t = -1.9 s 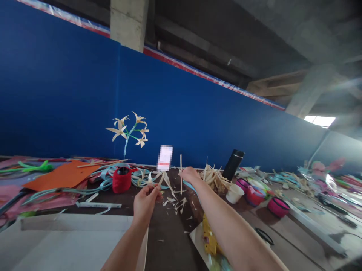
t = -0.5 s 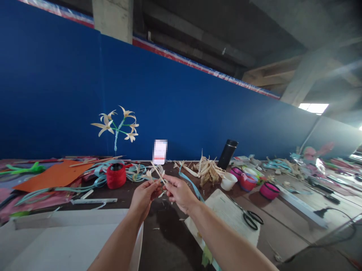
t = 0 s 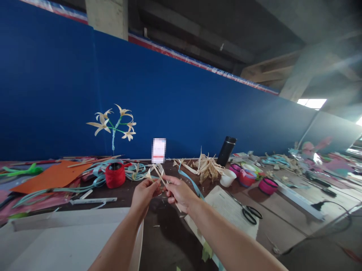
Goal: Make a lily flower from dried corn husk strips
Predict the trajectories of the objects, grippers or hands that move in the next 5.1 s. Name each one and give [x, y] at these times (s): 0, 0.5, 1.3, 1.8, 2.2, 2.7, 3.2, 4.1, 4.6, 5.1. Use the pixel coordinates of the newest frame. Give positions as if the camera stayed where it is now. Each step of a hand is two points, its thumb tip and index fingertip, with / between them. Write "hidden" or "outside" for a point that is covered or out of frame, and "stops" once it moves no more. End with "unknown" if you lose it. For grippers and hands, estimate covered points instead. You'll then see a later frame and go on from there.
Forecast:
small corn husk flower: [155, 176] [156, 178] [157, 180] [156, 179] [157, 178] [159, 179] [162, 184] [161, 176] [166, 179] [165, 180]
thin wooden stick: [165, 184] [163, 178] [165, 176] [172, 171] [165, 181] [183, 164] [177, 184] hidden hidden hidden
left hand: [162, 180]/[160, 183] [164, 182]/[160, 188] [164, 183]/[160, 187] [161, 182]/[159, 185] [164, 182]/[162, 187] [163, 183]/[161, 186] [160, 186]/[164, 186] [165, 183]/[166, 187] [166, 184]/[166, 183] [168, 185]/[170, 183]
right hand: [164, 187]/[161, 177] [170, 188]/[161, 180] [175, 187]/[165, 176] [177, 177]/[176, 170] [169, 187]/[165, 179] [185, 174]/[182, 168] [177, 180]/[176, 181] [171, 177]/[170, 176] [172, 179]/[170, 177] [174, 180]/[174, 179]

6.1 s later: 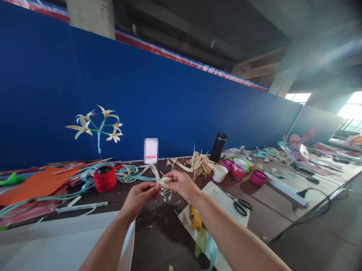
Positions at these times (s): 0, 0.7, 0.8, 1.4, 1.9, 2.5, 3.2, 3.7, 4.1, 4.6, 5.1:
small corn husk flower: [161, 181] [157, 179] [157, 179] [153, 175] [153, 176] [154, 174] [155, 177] [149, 179] [145, 181] stops
black-handled scissors: [238, 202] [238, 202] [238, 202] [238, 202] [233, 185] [165, 176] [164, 184] [167, 184] [164, 210] [164, 209] [163, 207]
left hand: [160, 188]/[159, 188] [155, 186]/[155, 185] [155, 186]/[154, 185] [154, 184]/[151, 183] [153, 182]/[153, 182] [155, 183]/[154, 184] [155, 186]/[160, 187] [154, 185]/[153, 187] [153, 182]/[151, 182] [155, 183]/[154, 183] [155, 183]/[154, 183]

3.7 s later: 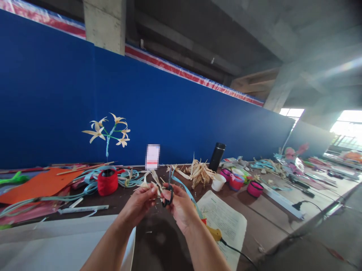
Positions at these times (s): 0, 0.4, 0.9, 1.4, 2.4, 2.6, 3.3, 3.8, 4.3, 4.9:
black-handled scissors: [169, 189] [166, 214] [165, 213] [165, 211] [165, 210] [166, 212] [166, 213] [165, 213] [165, 213] [168, 211]
right hand: [165, 191]/[165, 185] [159, 214]/[158, 209] [160, 213]/[158, 208] [158, 214]/[157, 208] [160, 214]/[157, 208] [160, 213]/[158, 207] [159, 215]/[158, 210] [159, 217]/[157, 211] [159, 216]/[157, 210] [162, 212]/[161, 207]

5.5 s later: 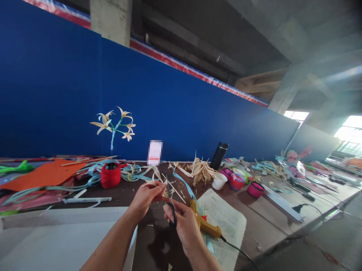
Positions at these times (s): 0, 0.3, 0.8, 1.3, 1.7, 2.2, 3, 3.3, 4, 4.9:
small corn husk flower: [158, 183] [158, 183] [159, 183] [158, 183] [160, 187] [160, 187] [161, 188] [163, 192] [169, 198] [164, 189]
black-handled scissors: [171, 206] [171, 206] [173, 205] [210, 199] [233, 213] [235, 214] [235, 212] [233, 212] [236, 213] [236, 213]
left hand: [166, 185]/[164, 189] [165, 185]/[164, 189] [165, 186]/[164, 189] [166, 186]/[165, 188] [169, 190]/[168, 192] [169, 190]/[168, 192] [171, 191]/[169, 195] [167, 195]/[169, 197] [169, 197]/[171, 200] [169, 193]/[171, 192]
right hand: [166, 207]/[163, 210] [166, 206]/[163, 208] [167, 206]/[165, 201] [209, 209]/[210, 198] [239, 225]/[236, 214] [246, 231]/[236, 216] [242, 224]/[242, 215] [243, 220]/[243, 216] [187, 193]/[181, 192] [180, 190]/[179, 191]

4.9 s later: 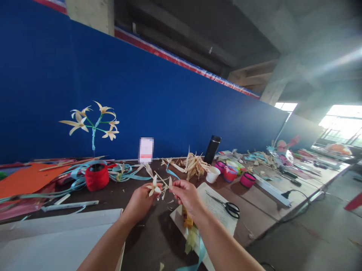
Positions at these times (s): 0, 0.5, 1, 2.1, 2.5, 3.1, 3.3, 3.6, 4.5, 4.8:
small corn husk flower: [154, 187] [160, 181] [162, 187] [162, 193] [164, 189] [163, 187] [161, 187] [161, 189] [163, 187] [165, 188]
left hand: [160, 191]/[163, 190] [163, 186]/[165, 187] [160, 190]/[164, 191] [162, 195]/[165, 201] [162, 192]/[161, 199] [162, 193]/[163, 197] [163, 191]/[165, 197] [163, 191]/[166, 191] [160, 190]/[159, 193] [161, 193]/[159, 194]
right hand: [171, 187]/[171, 188] [167, 180]/[167, 181] [168, 183]/[166, 183] [172, 185]/[169, 186] [171, 185]/[169, 187] [171, 185]/[169, 186] [172, 185]/[169, 187] stops

